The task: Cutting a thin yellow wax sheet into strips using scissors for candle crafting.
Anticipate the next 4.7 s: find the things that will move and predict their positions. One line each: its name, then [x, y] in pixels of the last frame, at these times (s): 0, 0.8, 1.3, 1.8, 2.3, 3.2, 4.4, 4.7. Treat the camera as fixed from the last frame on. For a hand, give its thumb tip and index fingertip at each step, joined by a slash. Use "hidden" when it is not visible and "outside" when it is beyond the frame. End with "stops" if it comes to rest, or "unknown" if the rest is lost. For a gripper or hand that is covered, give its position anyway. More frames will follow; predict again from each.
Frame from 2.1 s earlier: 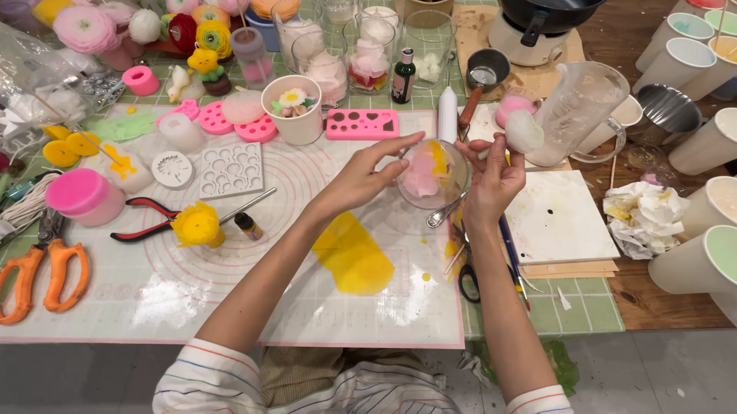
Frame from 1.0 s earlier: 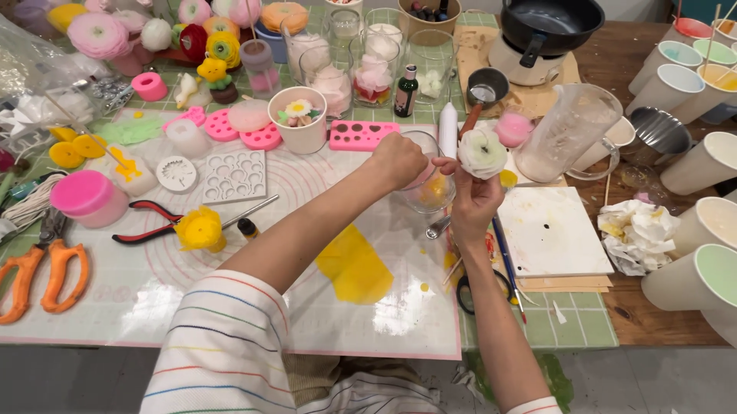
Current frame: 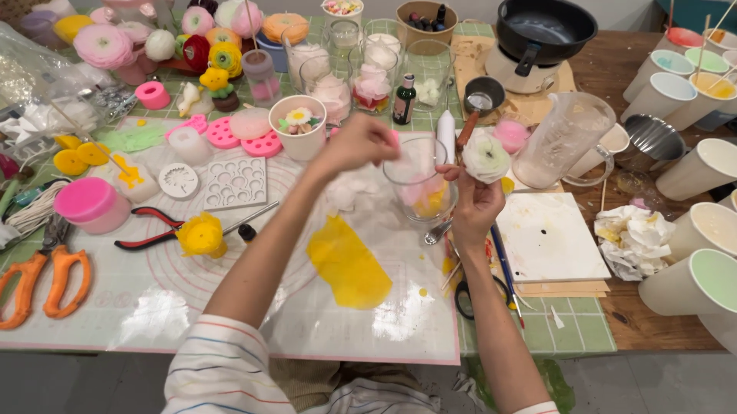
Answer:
clear glass with pink and yellow wax pieces: [421, 182] [421, 182] [422, 183] [421, 192] [425, 196] [419, 196] [412, 191] [414, 191]
white wax flower: [487, 158] [507, 152] [513, 152] [505, 168] stops
left hand: [395, 157]/[392, 155] [351, 151]/[352, 151] [398, 201]/[385, 197] [399, 194]/[408, 178] [411, 200]/[411, 199] [405, 177]/[418, 166] [403, 169]/[396, 163] [399, 169]/[396, 165]
right hand: [464, 170]/[461, 168] [484, 165]/[481, 157] [485, 161]/[482, 155] [434, 189]/[469, 172] [441, 191]/[472, 173] stops

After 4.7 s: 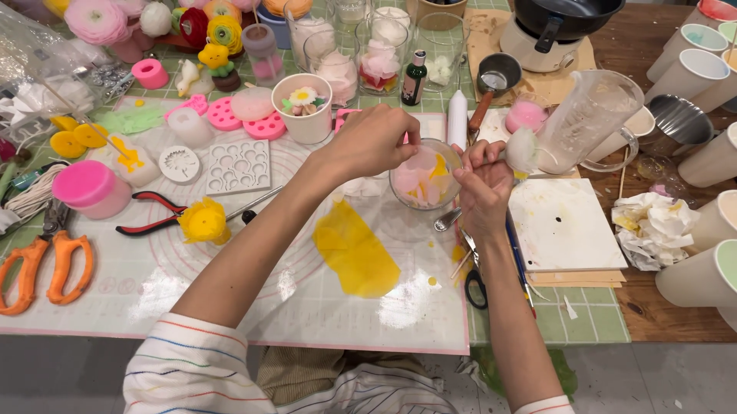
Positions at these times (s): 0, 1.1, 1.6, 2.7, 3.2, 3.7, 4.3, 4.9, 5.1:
clear glass with pink and yellow wax pieces: [426, 175] [425, 173] [427, 173] outside outside [449, 2] [440, 21] [425, 53] [425, 53]
white wax flower: [522, 151] [520, 151] [520, 152] [452, 140] [443, 146] [450, 134] [449, 143] [408, 209] [385, 199]
left hand: [411, 152]/[408, 147] [418, 143]/[417, 139] [422, 169]/[414, 148] outside outside outside outside [371, 214]/[380, 198] [349, 217]/[358, 200]
right hand: [456, 173]/[489, 157] [455, 173]/[488, 157] [454, 173]/[487, 158] [436, 151]/[425, 148] [431, 162]/[419, 160] [437, 149]/[425, 147] [430, 158]/[424, 148] [394, 210]/[390, 194] [370, 215]/[365, 200]

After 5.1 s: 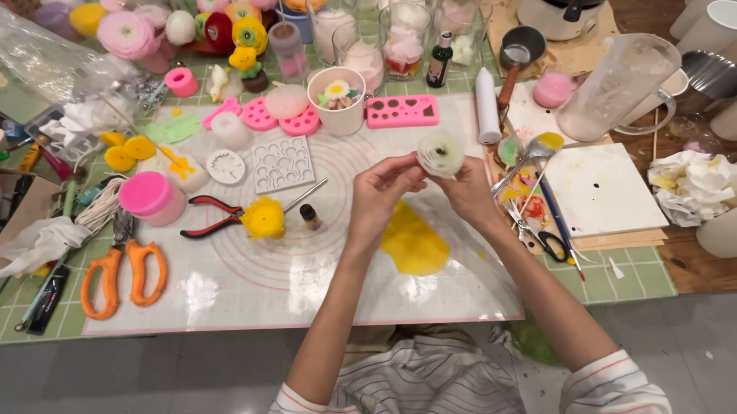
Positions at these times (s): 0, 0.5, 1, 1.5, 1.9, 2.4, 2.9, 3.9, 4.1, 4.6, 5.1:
white wax flower: [440, 154] [438, 169] [434, 169] [436, 164] [436, 164] [436, 164] [436, 164] [436, 164] [436, 164] [436, 164] hidden
large thin yellow wax sheet: [413, 241] [413, 241] [413, 241] [413, 241] [413, 241] [413, 241] [413, 241] [420, 243] [420, 244] [434, 208] [444, 152]
black-handled scissors: [534, 233] [534, 233] [534, 233] [534, 233] [534, 233] [534, 233] [534, 233] [524, 236] [542, 242] [520, 224] [457, 235]
small yellow wax piece: hidden hidden [371, 222] [454, 209] [487, 199] [559, 183] [451, 190] [317, 168] stops
left hand: [416, 171]/[420, 156] [371, 236]/[377, 213] [370, 216]/[373, 210] [456, 198]/[457, 193] [471, 199]/[481, 181] [519, 159]/[524, 149] [446, 183]/[453, 168] [417, 228]/[417, 220] [415, 228]/[412, 220] [415, 194]/[418, 192] [409, 141]/[414, 136]
right hand: [426, 171]/[419, 159] [449, 183]/[456, 180] [442, 192]/[448, 174] [475, 211]/[465, 210] [504, 201]/[496, 204] [576, 187]/[567, 190] [488, 225]/[478, 210] [533, 257]/[550, 252] [556, 259]/[562, 255] [520, 245]/[509, 246] [461, 244]/[451, 248]

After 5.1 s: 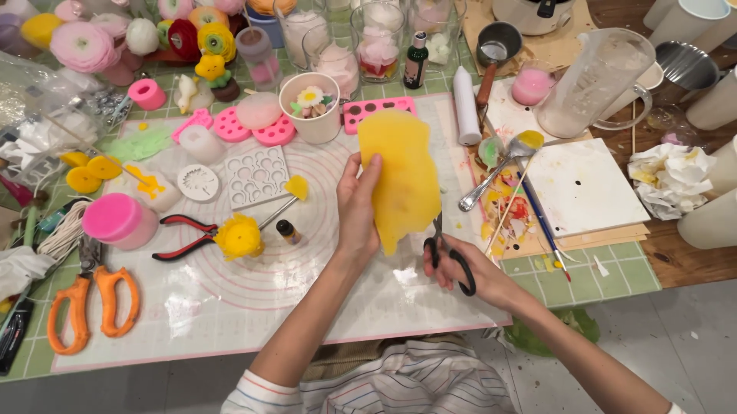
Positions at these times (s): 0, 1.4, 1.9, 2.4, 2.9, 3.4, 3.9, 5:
large thin yellow wax sheet: [400, 176] [453, 130] [468, 138] [473, 145] [479, 153] [482, 158] [482, 169] [473, 181]
black-handled scissors: [440, 244] [514, 181] [524, 186] [528, 198] [554, 186] [549, 187] [561, 186] [570, 187]
left hand: [374, 159]/[380, 153] [426, 171]/[440, 161] [437, 177]/[450, 168] [440, 179]/[453, 172] [445, 183]/[459, 180] [451, 187]/[469, 186] [456, 199]/[471, 195] [453, 183]/[454, 180]
right hand: [437, 259]/[430, 262] [471, 239]/[458, 242] [471, 233]/[467, 241] [468, 234]/[473, 252] [487, 224]/[476, 242] [482, 221]/[483, 246] [496, 217]/[489, 244] [556, 197]/[532, 232]

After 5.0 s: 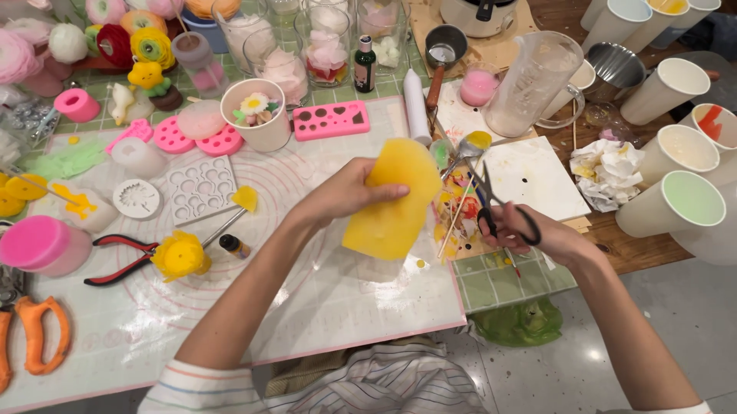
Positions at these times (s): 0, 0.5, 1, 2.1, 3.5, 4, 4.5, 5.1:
large thin yellow wax sheet: [395, 201] [408, 195] [408, 199] [416, 221] [445, 227] [458, 223] [421, 164] [355, 167]
black-handled scissors: [493, 201] [475, 215] [470, 215] [471, 219] [496, 220] [513, 210] [484, 213] [415, 229]
left hand: [405, 192]/[408, 189] [429, 177]/[434, 180] [431, 181]/[436, 183] [446, 200]/[446, 208] [463, 206]/[470, 209] [476, 200]/[482, 203] [388, 142]/[400, 133] [343, 166]/[332, 133]
right hand: [506, 201]/[488, 236] [471, 233]/[472, 239] [465, 229]/[470, 242] [464, 232]/[467, 250] [535, 198]/[498, 255] [558, 191]/[515, 251] [504, 215]/[471, 246] [407, 249]/[421, 251]

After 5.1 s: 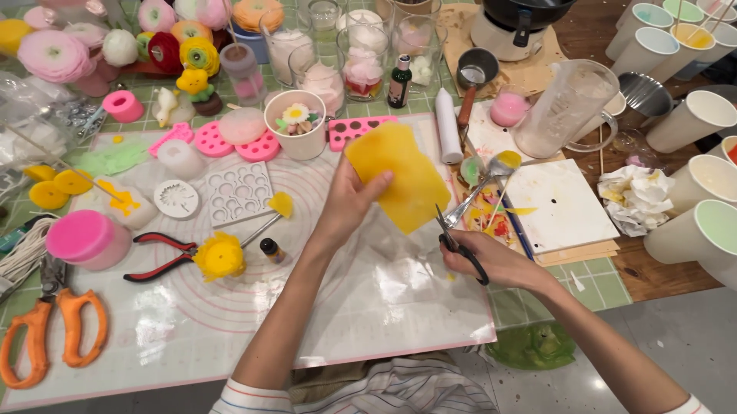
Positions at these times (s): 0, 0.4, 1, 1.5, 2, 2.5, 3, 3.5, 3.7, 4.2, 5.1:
large thin yellow wax sheet: [400, 176] [391, 177] [391, 177] [389, 180] [399, 196] [398, 196] [399, 197] [409, 210] [404, 206] [404, 208] [412, 215]
black-handled scissors: [449, 239] [444, 242] [440, 241] [436, 241] [434, 241] [435, 241] [433, 240] [434, 237] [435, 237] [431, 235] [433, 227]
left hand: [388, 174]/[380, 142] [383, 194]/[373, 152] [383, 194]/[375, 153] [385, 196]/[375, 155] [396, 210]/[388, 171] [395, 209]/[387, 172] [396, 211]/[390, 174] [407, 224]/[405, 190] [405, 219]/[401, 186] [393, 196]/[399, 187] [400, 200]/[409, 194]
right hand: [442, 258]/[453, 261] [433, 258]/[450, 261] [431, 256]/[459, 269] [434, 256]/[454, 274] [429, 252]/[447, 273] [429, 253]/[450, 275] [431, 247]/[447, 272] [429, 246]/[446, 272] [427, 246]/[448, 270] [427, 239]/[439, 272] [424, 234]/[435, 259]

